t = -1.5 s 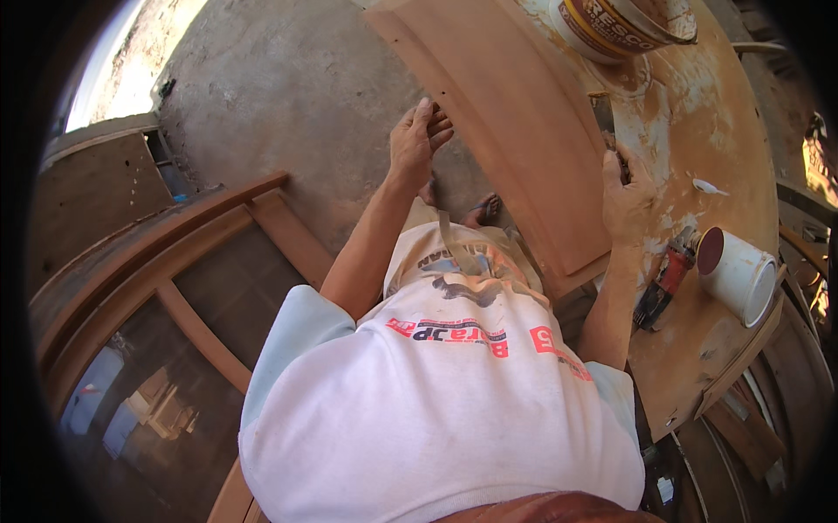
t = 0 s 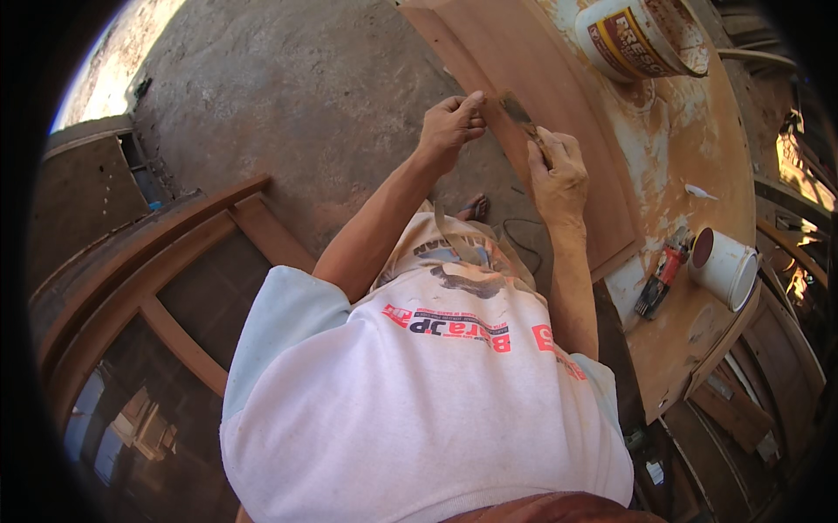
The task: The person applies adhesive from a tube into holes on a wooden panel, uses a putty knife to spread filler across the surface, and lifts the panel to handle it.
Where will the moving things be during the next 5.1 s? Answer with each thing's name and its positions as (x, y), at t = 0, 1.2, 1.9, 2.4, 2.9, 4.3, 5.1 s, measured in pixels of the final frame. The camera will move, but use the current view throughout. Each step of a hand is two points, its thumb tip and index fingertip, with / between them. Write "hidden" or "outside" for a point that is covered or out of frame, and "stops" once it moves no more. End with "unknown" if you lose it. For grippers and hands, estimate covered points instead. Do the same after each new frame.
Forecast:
putty knife with wooden handle: (529, 128) (532, 127) (533, 128) (520, 145) (502, 137) (476, 62) (506, 79)
left hand: (478, 94)/(482, 106) (477, 95)/(477, 104) (476, 99)/(474, 101) (463, 83)/(469, 91) (470, 82)/(473, 92) (429, 39)/(439, 45) (440, 38)/(442, 45)
right hand: (534, 146)/(541, 130) (539, 146)/(547, 131) (539, 145)/(546, 131) (530, 165)/(531, 146) (513, 156)/(513, 140) (484, 76)/(488, 60) (512, 95)/(519, 78)

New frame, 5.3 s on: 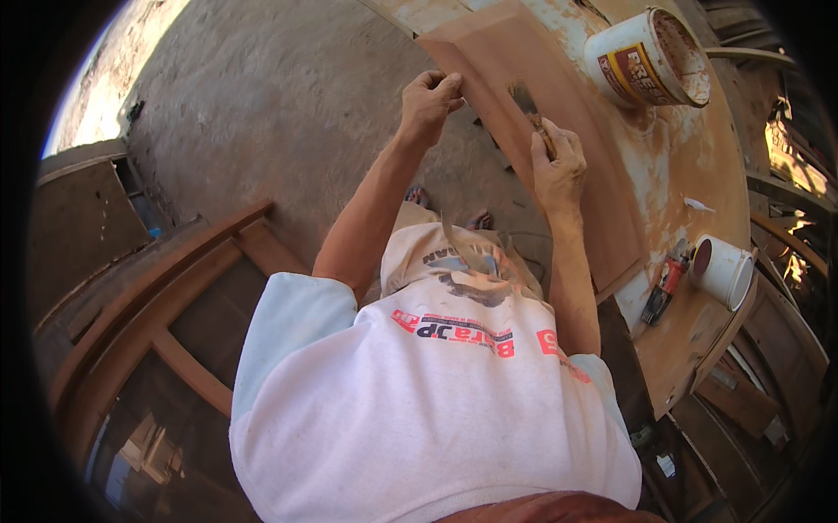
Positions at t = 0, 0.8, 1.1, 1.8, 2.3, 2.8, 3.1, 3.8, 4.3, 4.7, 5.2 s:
putty knife with wooden handle: (536, 119) (545, 127) (546, 126) (546, 126) (582, 152) (586, 149) (587, 149) (588, 149) (588, 149) (590, 149) (592, 159)
left hand: (458, 72)/(457, 78) (458, 72)/(459, 79) (452, 68)/(459, 78) (453, 68)/(458, 80) (457, 65)/(458, 83) (442, 68)/(458, 82) (452, 72)/(465, 84) (463, 76)/(468, 85) (457, 77)/(467, 87) (461, 78)/(470, 88) (463, 85)/(466, 96)
right hand: (538, 137)/(545, 120) (548, 144)/(555, 129) (548, 144)/(556, 129) (550, 143)/(557, 129) (579, 162)/(587, 153) (582, 161)/(591, 156) (583, 162)/(592, 158) (583, 161)/(593, 156) (584, 162)/(593, 158) (586, 162)/(594, 159) (587, 174)/(596, 169)

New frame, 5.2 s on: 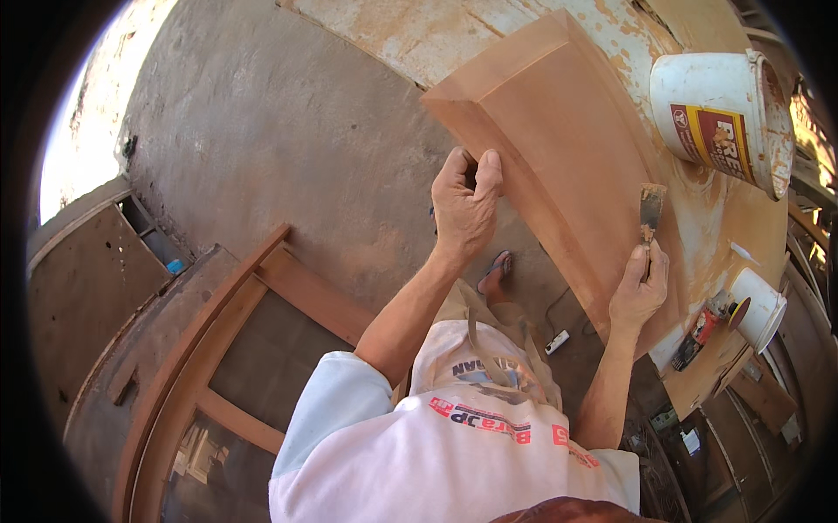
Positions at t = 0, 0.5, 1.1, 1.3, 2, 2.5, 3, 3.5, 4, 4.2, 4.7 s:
putty knife with wooden handle: (647, 235) (645, 231) (679, 301) (674, 313) stops
left hand: (491, 150)/(495, 157) (475, 146)/(478, 141) (457, 191)/(466, 184) (433, 265)/(440, 269) (437, 311)/(434, 312) (416, 295)/(413, 296) (436, 291)/(435, 293) (431, 338)/(432, 338) (503, 341)/(495, 330) (526, 344)/(520, 332) (539, 347)/(530, 333)
right hand: (639, 249)/(648, 238) (636, 245)/(645, 234) (667, 309)/(673, 298) (664, 320)/(673, 309) (670, 314)/(678, 305) (674, 319)/(686, 311) (730, 339)/(736, 336) (741, 240)/(742, 220) (737, 234)/(735, 219) (736, 222)/(737, 206) (727, 213)/(729, 196)

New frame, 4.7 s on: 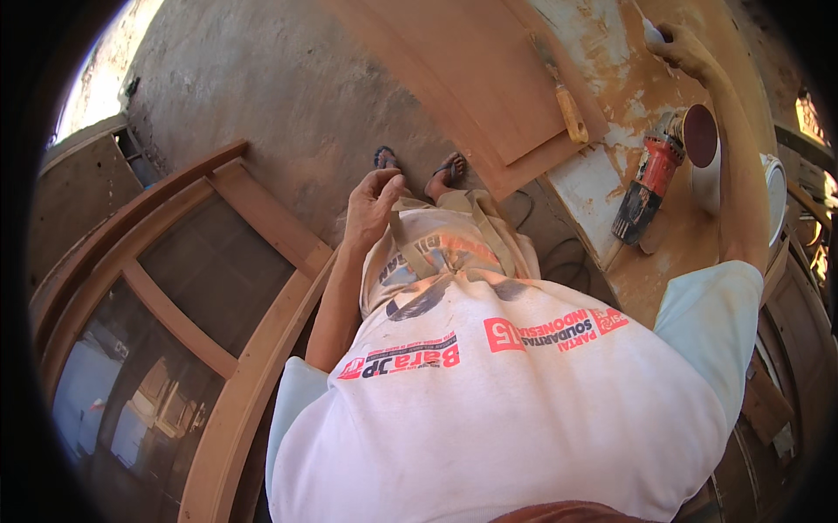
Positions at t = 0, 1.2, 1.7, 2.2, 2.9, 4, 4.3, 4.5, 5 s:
small white glue bottle: (653, 33) (597, 225) (546, 245) (514, 238) (506, 238) (500, 226) (500, 225) (500, 226) (463, 160)
left hand: (398, 178)/(399, 175) (435, 151)/(454, 163) (418, 157)/(441, 165) (364, 235)/(373, 243) (373, 250)/(381, 252) (371, 249)/(379, 251) (371, 248)/(379, 250) (370, 248)/(378, 250) (355, 250)/(362, 252)
right hand: (648, 40)/(651, 33) (577, 202)/(580, 192) (536, 213)/(541, 196) (522, 193)/(528, 179) (523, 177)/(527, 169) (518, 172)/(521, 164) (517, 171)/(521, 164) (517, 167)/(520, 160) (494, 105)/(492, 106)

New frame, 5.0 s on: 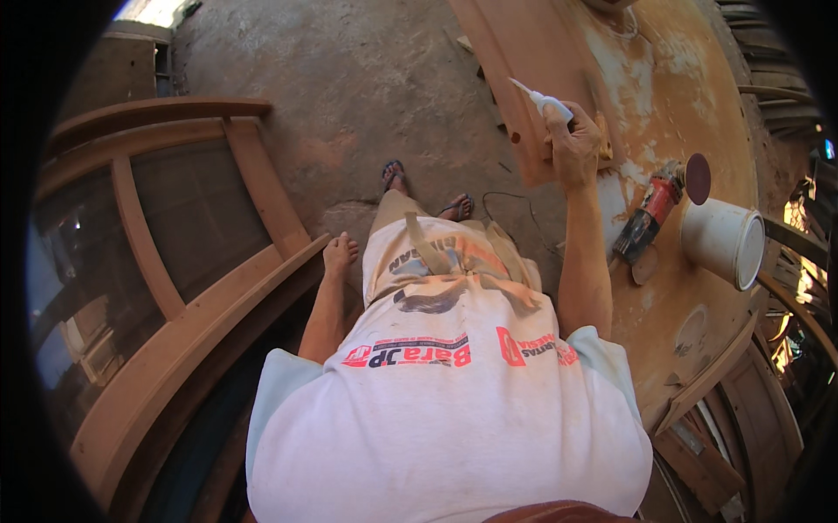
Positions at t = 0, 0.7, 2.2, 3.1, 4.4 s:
small white glue bottle: (550, 106) (548, 104) (533, 57) stops
left hand: (345, 231)/(351, 237) (341, 217)/(346, 224) (344, 213)/(347, 222) (335, 178)/(340, 187) (331, 169)/(335, 178)
right hand: (550, 108)/(545, 112) (545, 103)/(544, 107) (533, 58)/(530, 62) (527, 61)/(526, 65) (528, 54)/(527, 60)

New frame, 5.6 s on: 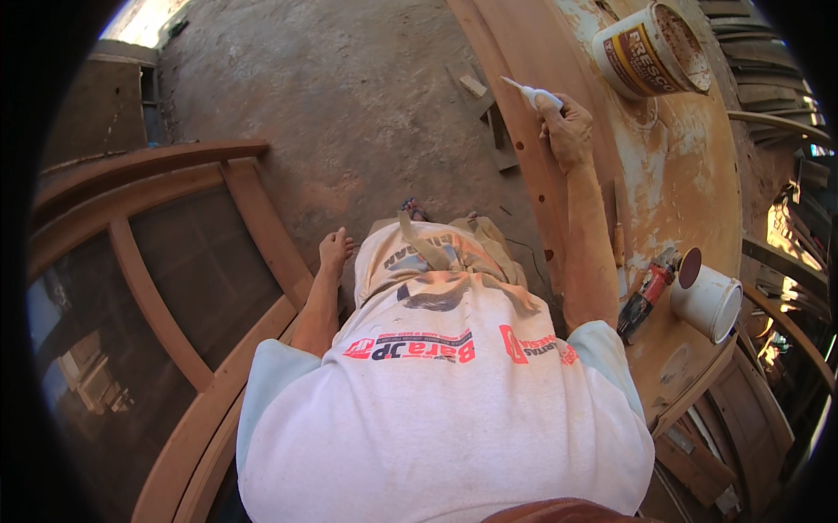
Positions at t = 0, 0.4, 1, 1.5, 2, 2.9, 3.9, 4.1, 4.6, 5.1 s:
small white glue bottle: (541, 98) (540, 100) (541, 99) (541, 103) (527, 58) (511, 39) (547, 61) (628, 114) (661, 156) (661, 152)
left hand: (342, 227)/(347, 235) (341, 227)/(346, 234) (332, 232)/(336, 237) (335, 217)/(340, 224) (337, 214)/(341, 221) (338, 214)/(344, 222) (332, 218)/(338, 224) (327, 223)/(332, 229) (322, 227)/(326, 235) (326, 252)/(331, 257)
right hand: (539, 97)/(535, 103) (539, 98)/(536, 104) (541, 99)/(537, 104) (540, 102)/(537, 106) (528, 56)/(524, 62) (510, 39)/(509, 44) (550, 67)/(547, 60) (622, 119)/(629, 109) (653, 149)/(658, 151) (648, 147)/(655, 150)

